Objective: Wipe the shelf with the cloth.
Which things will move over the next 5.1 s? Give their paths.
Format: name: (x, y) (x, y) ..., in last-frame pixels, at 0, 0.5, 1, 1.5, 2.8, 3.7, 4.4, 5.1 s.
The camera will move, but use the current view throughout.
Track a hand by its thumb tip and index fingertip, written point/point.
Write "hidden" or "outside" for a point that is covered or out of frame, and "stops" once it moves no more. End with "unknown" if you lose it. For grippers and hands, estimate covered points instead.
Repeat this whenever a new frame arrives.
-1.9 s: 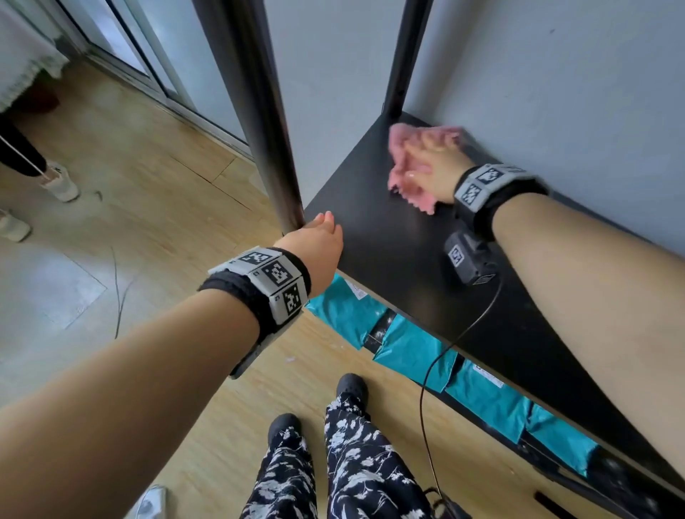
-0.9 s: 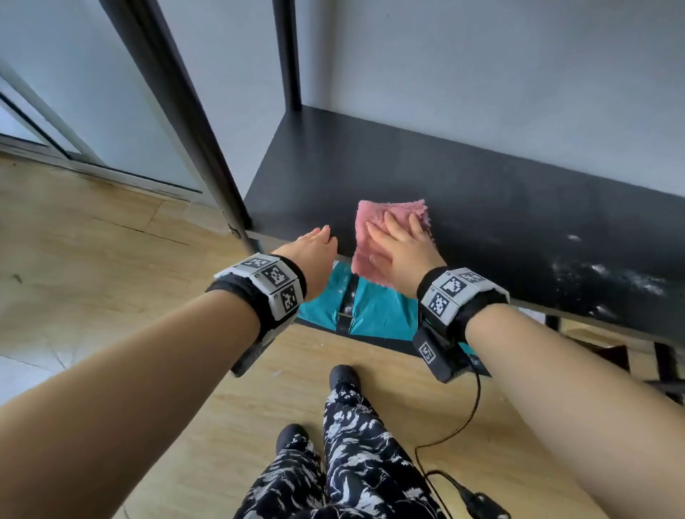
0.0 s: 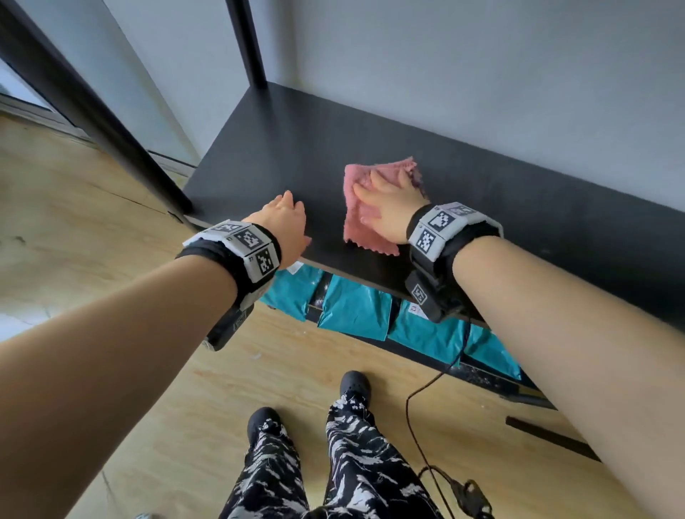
pink cloth: (377, 201) (402, 149) (378, 161) (353, 202) (527, 251) (472, 241) (459, 181) (478, 232)
left hand: (310, 237)/(294, 209) (325, 243)/(292, 192) (326, 246)/(293, 189) (332, 264)/(292, 193) (438, 324)/(430, 270) (441, 292)/(419, 270) (453, 296)/(413, 229) (460, 298)/(411, 235)
right hand: (359, 218)/(349, 187) (389, 162)/(394, 127) (371, 176)/(363, 141) (350, 226)/(331, 193) (509, 256)/(511, 225) (456, 256)/(440, 224) (449, 196)/(435, 165) (472, 248)/(449, 216)

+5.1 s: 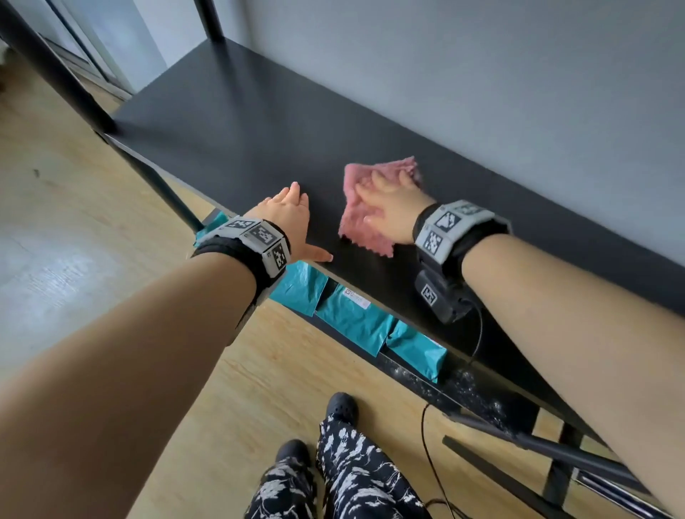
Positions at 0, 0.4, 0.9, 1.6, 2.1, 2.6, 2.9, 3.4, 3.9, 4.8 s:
pink cloth: (375, 201) (379, 281) (468, 307) (506, 252) (472, 205) (504, 218) (416, 214) (350, 257) (522, 357) (621, 282)
left hand: (331, 255)/(303, 189) (344, 303)/(327, 242) (394, 337)/(389, 278) (433, 310)/(404, 247) (426, 316)/(401, 247) (425, 321)/(397, 257) (372, 316)/(340, 272) (334, 319)/(307, 282) (451, 364)/(436, 312) (521, 354)/(478, 262)
right hand: (362, 213)/(353, 183) (374, 305)/(355, 262) (457, 313)/(458, 275) (481, 270)/(485, 231) (457, 219)/(450, 194) (485, 229)/(482, 203) (394, 236)/(386, 200) (343, 283)/(320, 247) (498, 377)/(499, 329) (591, 287)/(610, 254)

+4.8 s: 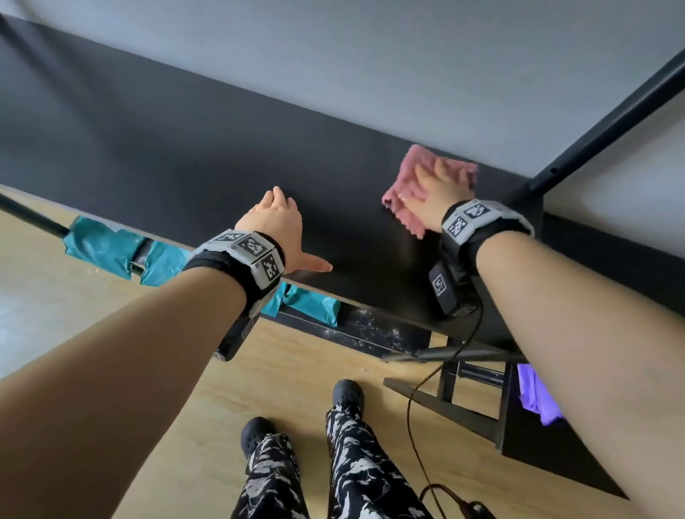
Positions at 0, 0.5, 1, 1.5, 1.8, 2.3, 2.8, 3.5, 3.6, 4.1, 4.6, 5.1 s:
pink cloth: (425, 186) (364, 181) (366, 214) (334, 176) (314, 250) (446, 284) (504, 237) (491, 186) (484, 185) (508, 208) (484, 298) (485, 300)
left hand: (332, 266)/(289, 193) (325, 267)/(292, 193) (326, 266)/(289, 190) (255, 279)/(238, 240) (268, 266)/(254, 224) (377, 293)/(371, 242) (393, 290)/(382, 215) (386, 288)/(387, 212) (387, 287)/(386, 212) (387, 287)/(386, 211) (389, 296)/(378, 234) (350, 327)/(364, 258)
right hand: (400, 196)/(416, 164) (348, 192)/(350, 162) (348, 235)/(343, 199) (310, 196)/(312, 167) (298, 275)/(285, 240) (412, 287)/(433, 256) (465, 228)/(494, 211) (450, 214)/(426, 224) (529, 138)/(517, 194) (475, 212)/(515, 195) (441, 302)/(483, 273) (450, 306)/(481, 276)

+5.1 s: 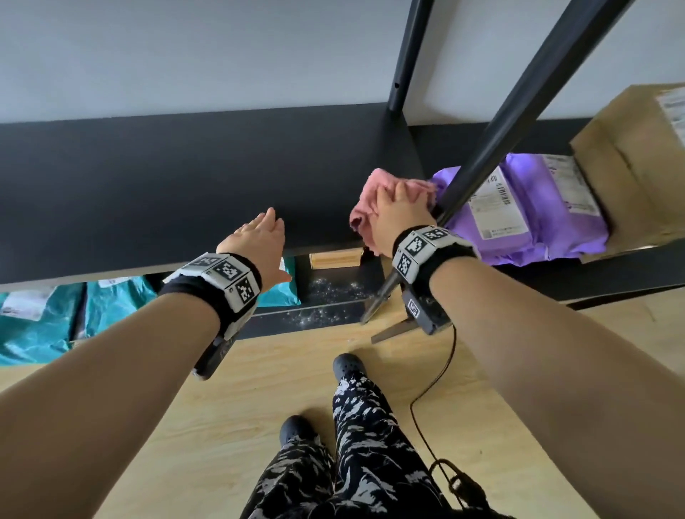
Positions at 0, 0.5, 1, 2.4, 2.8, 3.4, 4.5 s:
pink cloth: (390, 203) (388, 203) (390, 198) (264, 190) (140, 219) outside outside
left hand: (293, 273)/(279, 212) (280, 268)/(278, 213) (276, 267)/(275, 213) (176, 269)/(153, 229) (37, 302)/(20, 262) outside outside
right hand: (366, 220)/(380, 188) (361, 220)/(381, 189) (365, 221)/(378, 184) (257, 221)/(224, 189) (121, 251)/(97, 227) outside outside

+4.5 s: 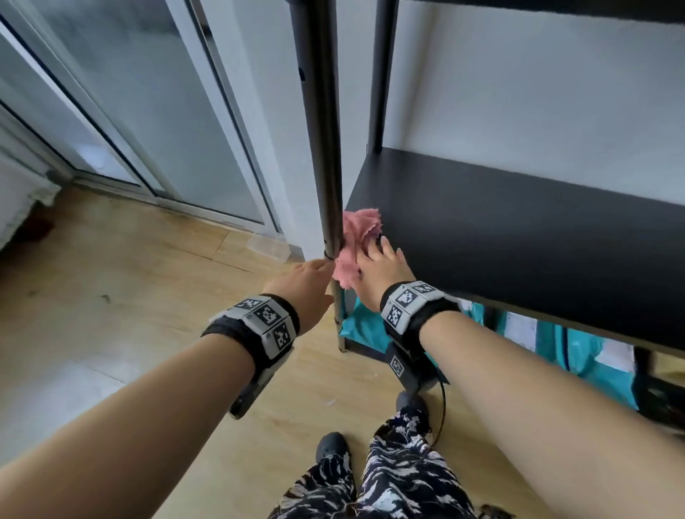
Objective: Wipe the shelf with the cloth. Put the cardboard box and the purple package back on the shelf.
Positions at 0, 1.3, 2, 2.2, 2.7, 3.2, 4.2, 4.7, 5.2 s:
pink cloth: (358, 242) hidden hidden hidden hidden hidden outside stops
left hand: (333, 292)/(333, 266) outside outside outside outside outside outside outside outside
right hand: (353, 271)/(354, 235) outside outside outside outside outside outside outside outside

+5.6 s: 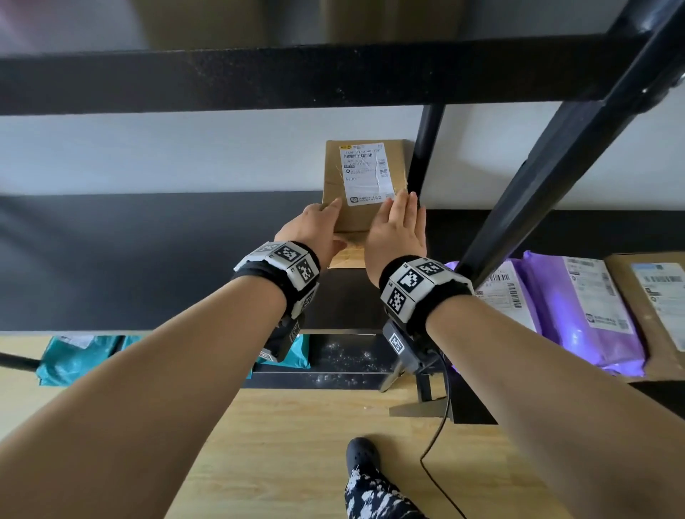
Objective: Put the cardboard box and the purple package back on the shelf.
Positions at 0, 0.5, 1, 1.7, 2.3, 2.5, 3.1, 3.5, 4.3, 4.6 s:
smaller cardboard box with blue-marked label: (655, 312) (655, 312) (655, 312) (655, 312) (668, 307) outside (601, 435) (338, 414) (265, 219) (274, 196)
left hand: (344, 239)/(340, 195) (326, 265)/(342, 218) (374, 361)/(376, 342) outside outside/(682, 315) outside outside/(618, 500) outside/(303, 470) (249, 263)/(242, 230) (253, 229)/(249, 207)
right hand: (382, 229)/(396, 195) (397, 266)/(380, 209) (448, 374)/(433, 333) outside outside outside outside outside/(372, 458) (272, 247)/(274, 228) (271, 199)/(286, 195)

